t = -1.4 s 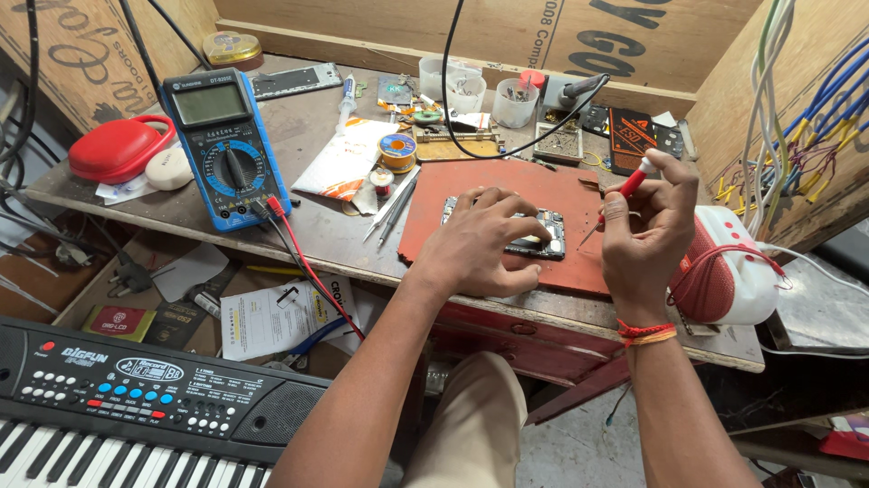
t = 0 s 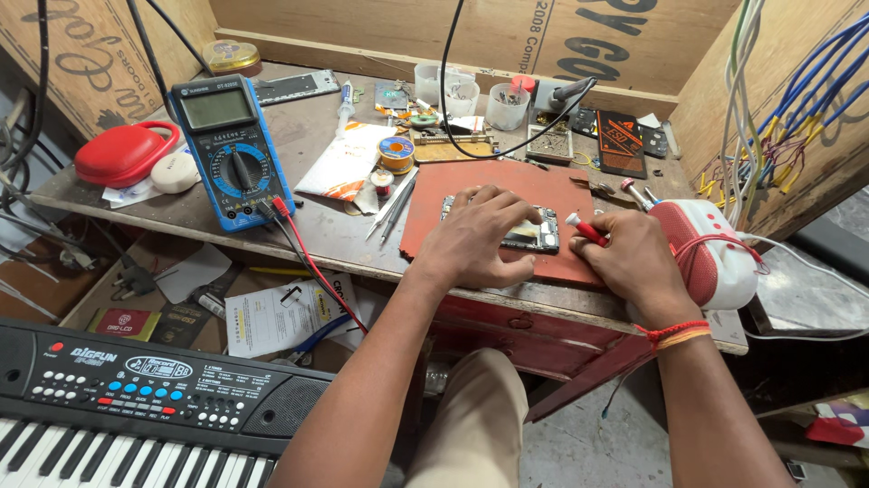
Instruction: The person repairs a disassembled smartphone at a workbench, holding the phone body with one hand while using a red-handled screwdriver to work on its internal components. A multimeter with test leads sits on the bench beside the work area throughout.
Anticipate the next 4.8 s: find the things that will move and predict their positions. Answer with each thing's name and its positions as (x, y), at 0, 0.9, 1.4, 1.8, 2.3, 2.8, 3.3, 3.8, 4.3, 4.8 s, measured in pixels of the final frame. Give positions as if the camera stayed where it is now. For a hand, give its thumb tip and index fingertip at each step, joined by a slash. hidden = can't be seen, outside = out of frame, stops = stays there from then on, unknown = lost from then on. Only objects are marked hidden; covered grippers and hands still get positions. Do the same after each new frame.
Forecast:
red-handled screwdriver with white cap: (595, 236) (577, 238) (577, 241) (583, 245) (589, 247) (611, 219) (615, 194) (600, 199) (590, 204) (578, 198)
left hand: (524, 264)/(531, 222) (528, 263)/(533, 220) (528, 262)/(534, 221) (529, 262)/(535, 220) (530, 261)/(535, 221) (530, 263)/(535, 221) (535, 264)/(541, 246) (539, 264)/(541, 247) (531, 262)/(542, 248) (520, 243)/(528, 210)
right hand: (575, 242)/(583, 228) (560, 243)/(569, 237) (561, 245)/(567, 239) (561, 249)/(563, 235) (564, 250)/(565, 237) (602, 225)/(594, 210) (600, 195)/(642, 172) (583, 205)/(622, 179) (573, 211)/(610, 178) (573, 209)/(594, 175)

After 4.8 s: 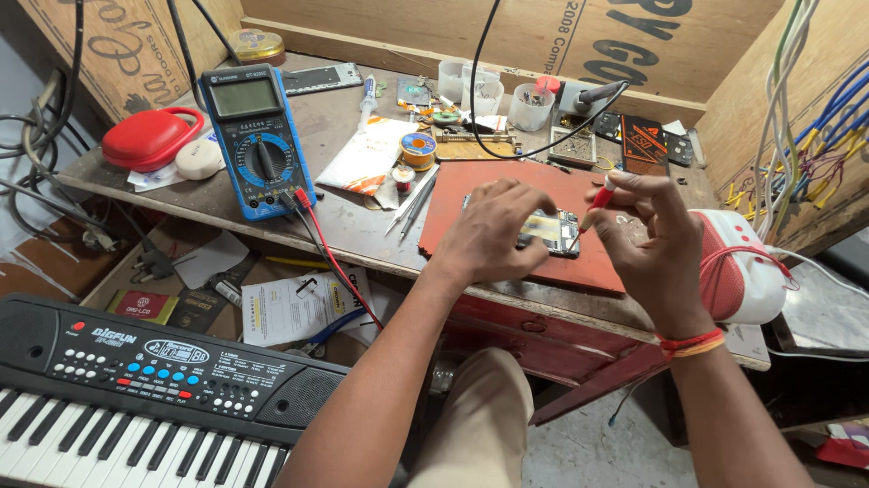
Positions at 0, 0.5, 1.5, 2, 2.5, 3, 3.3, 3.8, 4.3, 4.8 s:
red-handled screwdriver with white cap: (599, 203) (591, 206) (603, 206) (599, 207) (598, 204) (601, 203) (628, 168) (627, 188) (612, 210) (607, 211)
right hand: (593, 214)/(617, 181) (587, 206)/(613, 189) (592, 205)/(623, 193) (600, 202)/(627, 196) (591, 196)/(617, 190) (589, 209)/(621, 191) (623, 177)/(646, 142) (617, 196)/(623, 192) (605, 220)/(607, 209) (601, 220)/(604, 211)

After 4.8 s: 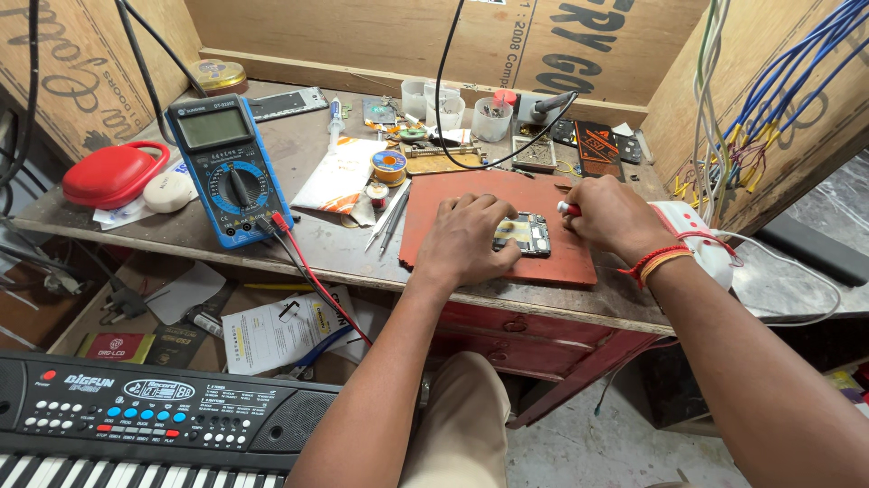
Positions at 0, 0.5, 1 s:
right hand: (569, 219)/(570, 210) (551, 216)/(557, 215) (550, 222)/(560, 218)

